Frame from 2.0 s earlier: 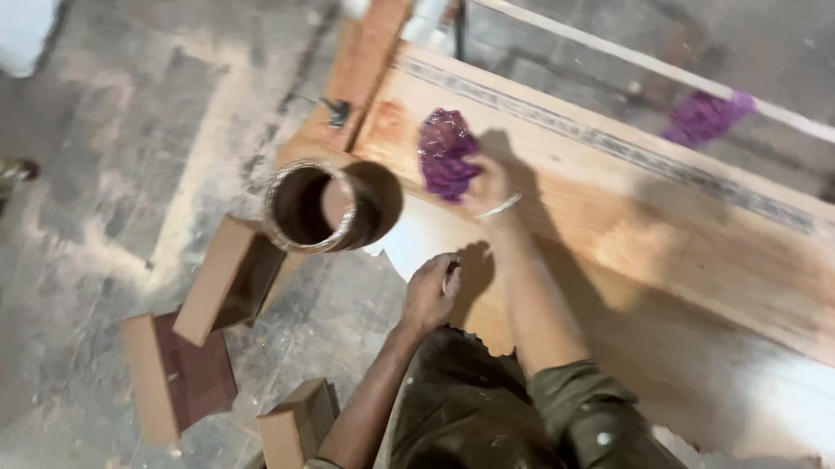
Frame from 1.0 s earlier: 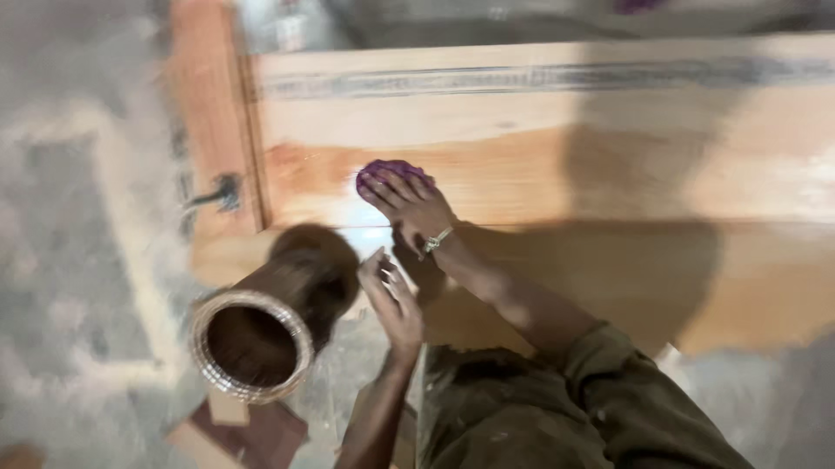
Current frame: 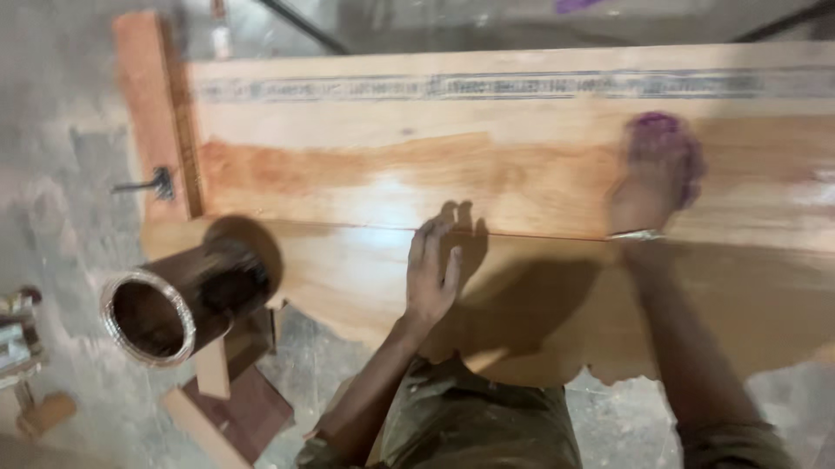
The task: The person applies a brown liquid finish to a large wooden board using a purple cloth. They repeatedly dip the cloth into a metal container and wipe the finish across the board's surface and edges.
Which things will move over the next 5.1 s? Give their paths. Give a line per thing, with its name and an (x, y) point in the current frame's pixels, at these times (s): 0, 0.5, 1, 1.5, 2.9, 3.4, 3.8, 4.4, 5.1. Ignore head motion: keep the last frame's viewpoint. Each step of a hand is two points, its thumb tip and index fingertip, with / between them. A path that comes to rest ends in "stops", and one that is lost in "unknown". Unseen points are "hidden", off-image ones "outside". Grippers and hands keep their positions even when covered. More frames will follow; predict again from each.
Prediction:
purple cloth: (663, 154) (242, 135) (550, 138) outside (541, 95) outside (527, 92) (219, 87) outside
left hand: (453, 247)/(443, 222) (244, 276)/(238, 255) (402, 215)/(389, 187) (571, 224)/(563, 185) (407, 206)/(397, 176) (556, 233)/(541, 194) (427, 213)/(410, 181) (208, 223)/(208, 192) (511, 191)/(496, 150)
right hand: (629, 164)/(648, 123) (234, 155)/(207, 124) (536, 169)/(517, 128) outside (527, 135)/(511, 87) outside (506, 119)/(498, 74) (220, 115)/(189, 88) outside

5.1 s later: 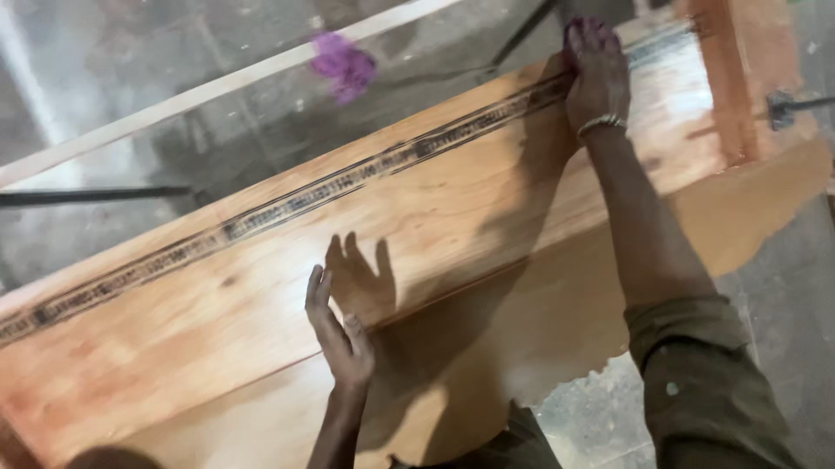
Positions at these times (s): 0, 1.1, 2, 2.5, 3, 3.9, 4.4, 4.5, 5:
purple cloth: (588, 42) (84, 273) (335, 263) (315, 376) outside outside outside outside outside
brown-stained metal can: outside outside outside outside outside (579, 437) (584, 434) (581, 431) (602, 456)
left hand: (354, 310)/(326, 272) (139, 460)/(119, 432) outside outside outside outside/(518, 441) outside/(528, 464) outside/(521, 462) (555, 462)/(522, 432)
right hand: (588, 74)/(577, 32) (84, 299)/(38, 279) (341, 288)/(315, 266) (323, 381)/(303, 353) outside outside outside/(656, 464) outside/(651, 455) outside

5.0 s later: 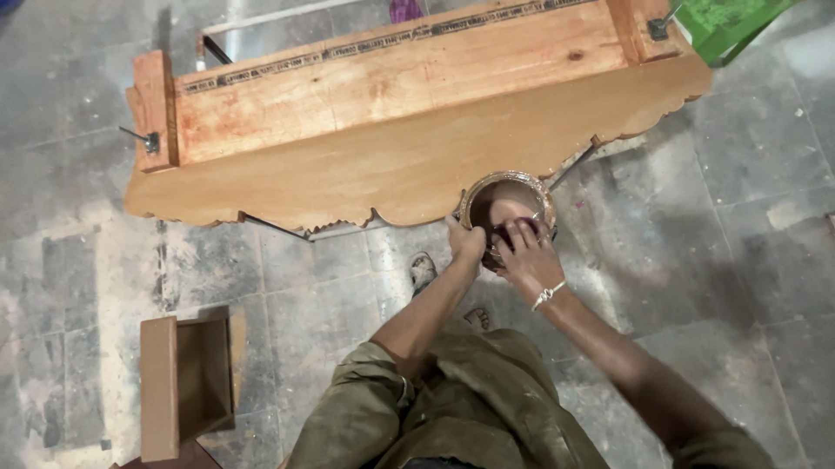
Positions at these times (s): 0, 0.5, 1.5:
purple cloth: (518, 231) (514, 226) (526, 252)
brown-stained metal can: (508, 219) (505, 214) (534, 255)
left hand: (476, 230)/(459, 215) (472, 223)/(460, 208) (369, 236)/(397, 213)
right hand: (500, 269)/(499, 232) (501, 253)/(494, 238) (548, 258)/(535, 262)

